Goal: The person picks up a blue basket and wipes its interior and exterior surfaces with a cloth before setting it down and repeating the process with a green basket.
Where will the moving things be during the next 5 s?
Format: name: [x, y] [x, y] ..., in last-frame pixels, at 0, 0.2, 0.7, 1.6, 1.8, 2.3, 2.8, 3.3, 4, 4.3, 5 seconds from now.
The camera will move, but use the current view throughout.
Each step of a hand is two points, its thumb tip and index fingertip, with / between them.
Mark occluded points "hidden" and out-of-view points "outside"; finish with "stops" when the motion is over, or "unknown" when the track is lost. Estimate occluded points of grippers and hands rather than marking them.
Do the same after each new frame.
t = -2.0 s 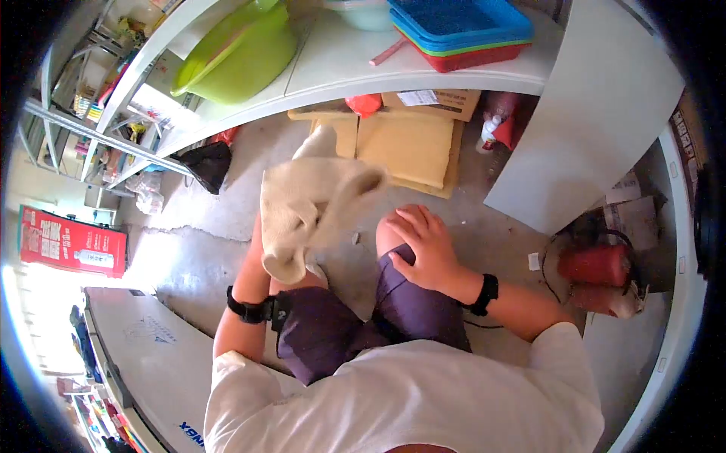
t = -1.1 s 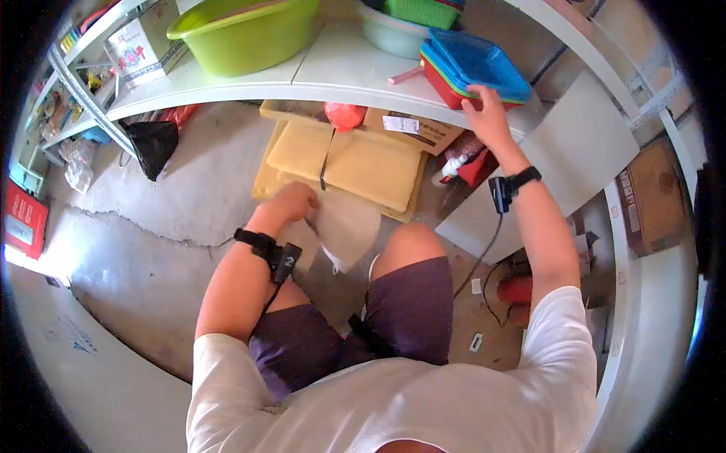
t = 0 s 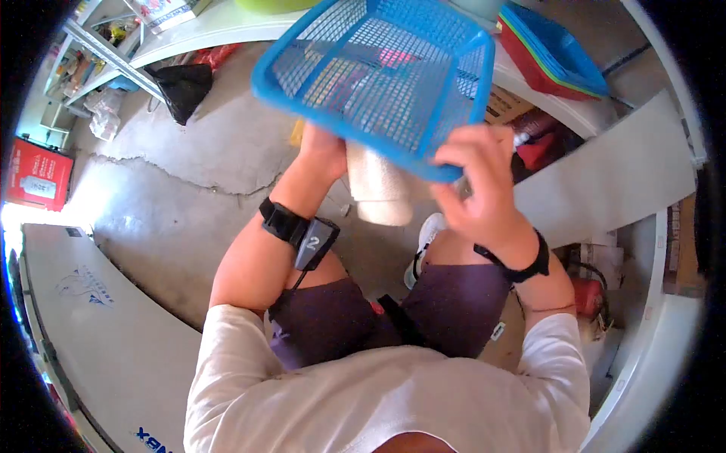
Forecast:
cream cloth: [377, 179] [369, 195] [402, 162] [381, 163] [386, 162] [402, 171] [394, 113] [355, 86] [322, 115] [315, 98] [314, 88]
blue plastic mesh basket: [380, 77] [373, 72] [419, 134] [391, 128] [397, 128] [422, 160] [448, 88] [423, 60] [457, 91] [448, 99] [433, 99]
left hand: [339, 84]/[364, 74] [298, 72]/[350, 64] [333, 94]/[381, 106] [333, 110]/[360, 119] [333, 111]/[358, 120] [339, 110]/[376, 120] [328, 63]/[371, 60] [300, 70]/[308, 59] [398, 129]/[401, 72] [376, 121]/[365, 78] [335, 102]/[297, 64]
right hand: [441, 176]/[442, 159] [438, 188]/[433, 170] [503, 247]/[495, 229] [482, 359]/[483, 357] [484, 358]/[485, 355] [569, 249]/[569, 232] [487, 63]/[521, 24] [450, 104]/[436, 80] [428, 144]/[440, 80] [449, 135]/[466, 85] [423, 163]/[443, 95]

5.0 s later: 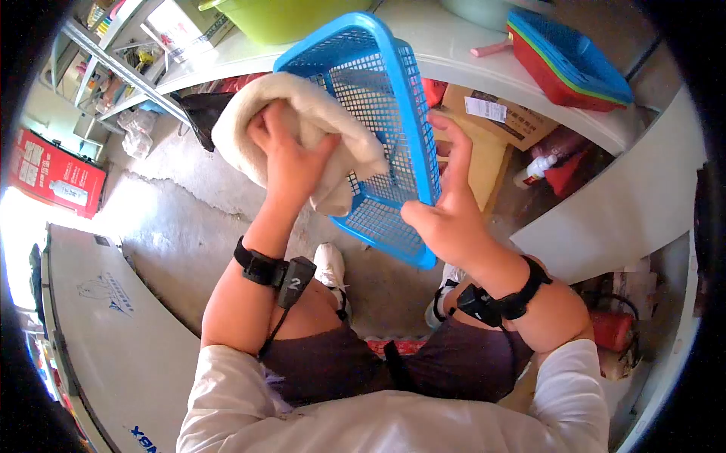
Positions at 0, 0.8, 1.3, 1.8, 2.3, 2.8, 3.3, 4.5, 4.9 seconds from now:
cream cloth: [304, 122] [329, 137] [388, 182] [316, 136] [252, 135] [324, 130] [282, 123] [311, 120] [304, 109]
blue plastic mesh basket: [369, 130] [426, 97] [423, 69] [404, 67] [354, 79] [376, 73] [356, 83] [403, 121] [410, 116]
left hand: [327, 136]/[284, 98] [344, 138]/[359, 133] [413, 195]/[425, 178] [332, 141]/[322, 119] [265, 120]/[267, 107] [360, 136]/[366, 128] [320, 132]/[291, 115] [339, 143]/[318, 121] [326, 150]/[316, 127]
right hand: [415, 201]/[434, 119] [464, 138]/[504, 91] [458, 123]/[507, 90] [508, 99]/[516, 83] [436, 140]/[423, 126] [396, 156]/[392, 135] [459, 110]/[472, 73] [454, 124]/[476, 98] [457, 133]/[480, 97]

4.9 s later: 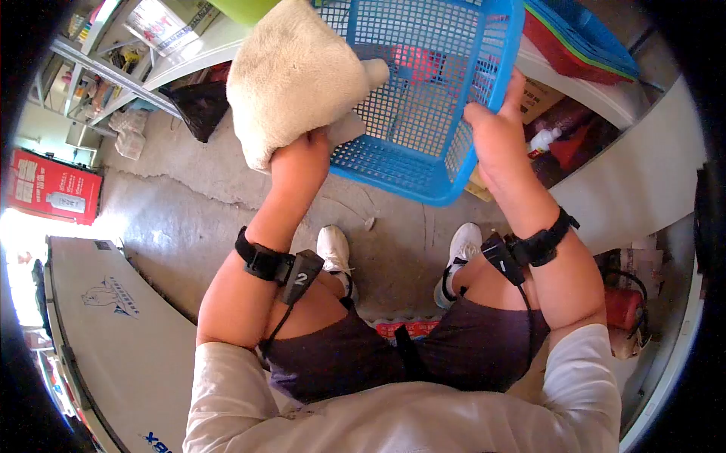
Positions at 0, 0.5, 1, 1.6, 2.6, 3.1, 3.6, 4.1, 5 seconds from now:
cream cloth: [297, 85] [354, 126] [319, 123] [310, 132] [242, 108] [305, 126] [357, 206] [296, 126] [308, 133]
blue plastic mesh basket: [414, 85] [381, 112] [382, 150] [356, 146] [395, 104] [350, 179] [404, 116] [412, 122] [461, 123]
left hand: [324, 127]/[311, 104] [378, 176]/[378, 152] [379, 152]/[366, 118] [350, 141]/[346, 121] [281, 117]/[274, 94] [333, 143]/[326, 115] [360, 170]/[364, 144] [294, 134]/[288, 109] [300, 140]/[291, 114]
right hand: [467, 102]/[489, 63] [430, 145]/[439, 80] [406, 171]/[400, 105] [404, 171]/[381, 112] [482, 75]/[486, 58] [419, 126]/[412, 99] [446, 107]/[446, 98] [457, 118]/[458, 105] [461, 154]/[459, 148]

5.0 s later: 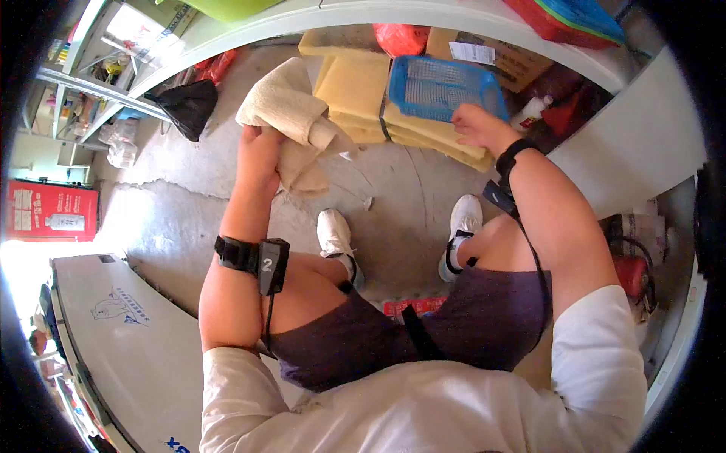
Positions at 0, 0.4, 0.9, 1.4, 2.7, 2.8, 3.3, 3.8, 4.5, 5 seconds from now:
cream cloth: [295, 117] [297, 113] [299, 116] [290, 116] [308, 101] [308, 103] [311, 98] [269, 127] [280, 102] [248, 104]
blue plastic mesh basket: [581, 14] [581, 14] [581, 14] [581, 14] outside hidden hidden outside [370, 28] [361, 79]
left hand: [287, 124]/[276, 100] [290, 118]/[280, 97] [289, 122]/[281, 100] [281, 122]/[273, 102] [300, 117]/[291, 93] [301, 117]/[292, 92] [286, 102]/[283, 79] [204, 117]/[263, 81] [319, 120]/[298, 87] [273, 98]/[261, 89]
right hand: [452, 125]/[450, 119] [458, 137]/[451, 125] [451, 143]/[448, 135] [455, 149]/[449, 139] outside/[571, 3] outside outside [476, 86]/[485, 74] [460, 43]/outside [454, 69]/[431, 29]

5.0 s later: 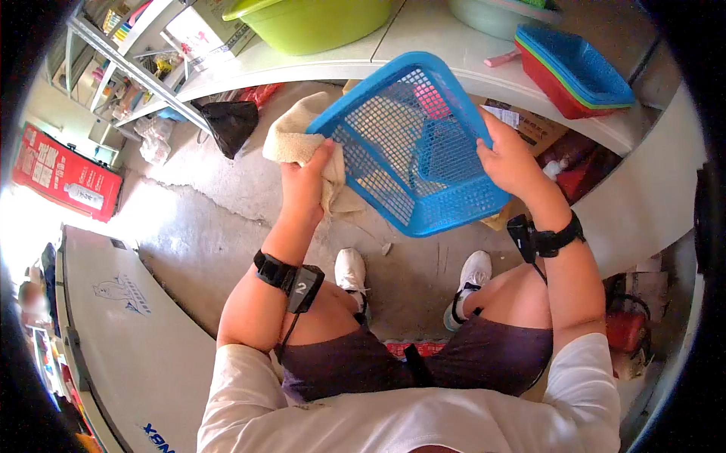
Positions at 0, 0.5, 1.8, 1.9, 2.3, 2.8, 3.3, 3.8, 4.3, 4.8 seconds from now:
cream cloth: [306, 142] [323, 149] [414, 220] [423, 230] [370, 188] [342, 177] [358, 176] [322, 164] [341, 164] [318, 148]
blue plastic mesh basket: [408, 145] [405, 121] [422, 79] [420, 77] [395, 62] [393, 70] [357, 70] [355, 78] [366, 71] [403, 89]
left hand: [330, 142]/[318, 130] [353, 151]/[340, 132] [428, 188]/[431, 183] [438, 191]/[443, 190] [362, 151]/[365, 147] [319, 134]/[331, 129] [378, 144]/[391, 139] [314, 128]/[329, 118] [367, 152]/[364, 147] [353, 152]/[340, 137]
right hand: [479, 139]/[465, 103] [480, 123]/[482, 86] [472, 109]/[499, 79] [471, 110]/[497, 82] [503, 94]/[526, 64] [485, 101]/[490, 81] [417, 148]/[444, 104] [420, 149]/[446, 103] [423, 126]/[434, 103] [473, 105]/[462, 97]

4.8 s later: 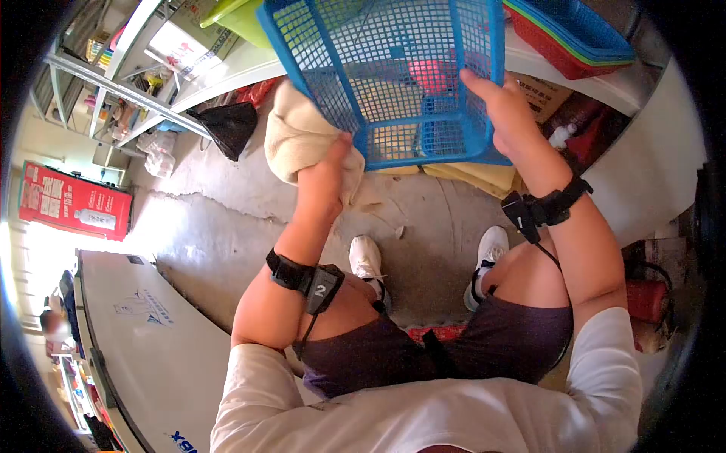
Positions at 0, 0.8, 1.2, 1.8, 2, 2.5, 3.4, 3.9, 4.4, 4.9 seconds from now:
cream cloth: [309, 138] [363, 158] [332, 118] [387, 149] [356, 144] [373, 129] [319, 139] [331, 144] [332, 145] [336, 136]
blue plastic mesh basket: [391, 66] [412, 65] [353, 139] [391, 116] [369, 167] [393, 114] [429, 129] [493, 124] [472, 127] [472, 127]
left hand: [344, 137]/[330, 124] [334, 120]/[354, 103] [273, 145]/[316, 120] [342, 159]/[378, 140] [315, 157]/[355, 132] [325, 153]/[364, 132] [280, 125]/[297, 106] [290, 122]/[307, 104] [291, 125]/[308, 107] [301, 124]/[316, 105]
right hand: [463, 71]/[451, 64] [449, 103]/[436, 87] [425, 149]/[406, 146] [452, 125]/[434, 124] [448, 149]/[427, 147] [455, 110]/[439, 107] [464, 135]/[459, 118] [469, 137]/[472, 122] [465, 158]/[462, 130] [478, 67]/[472, 50]

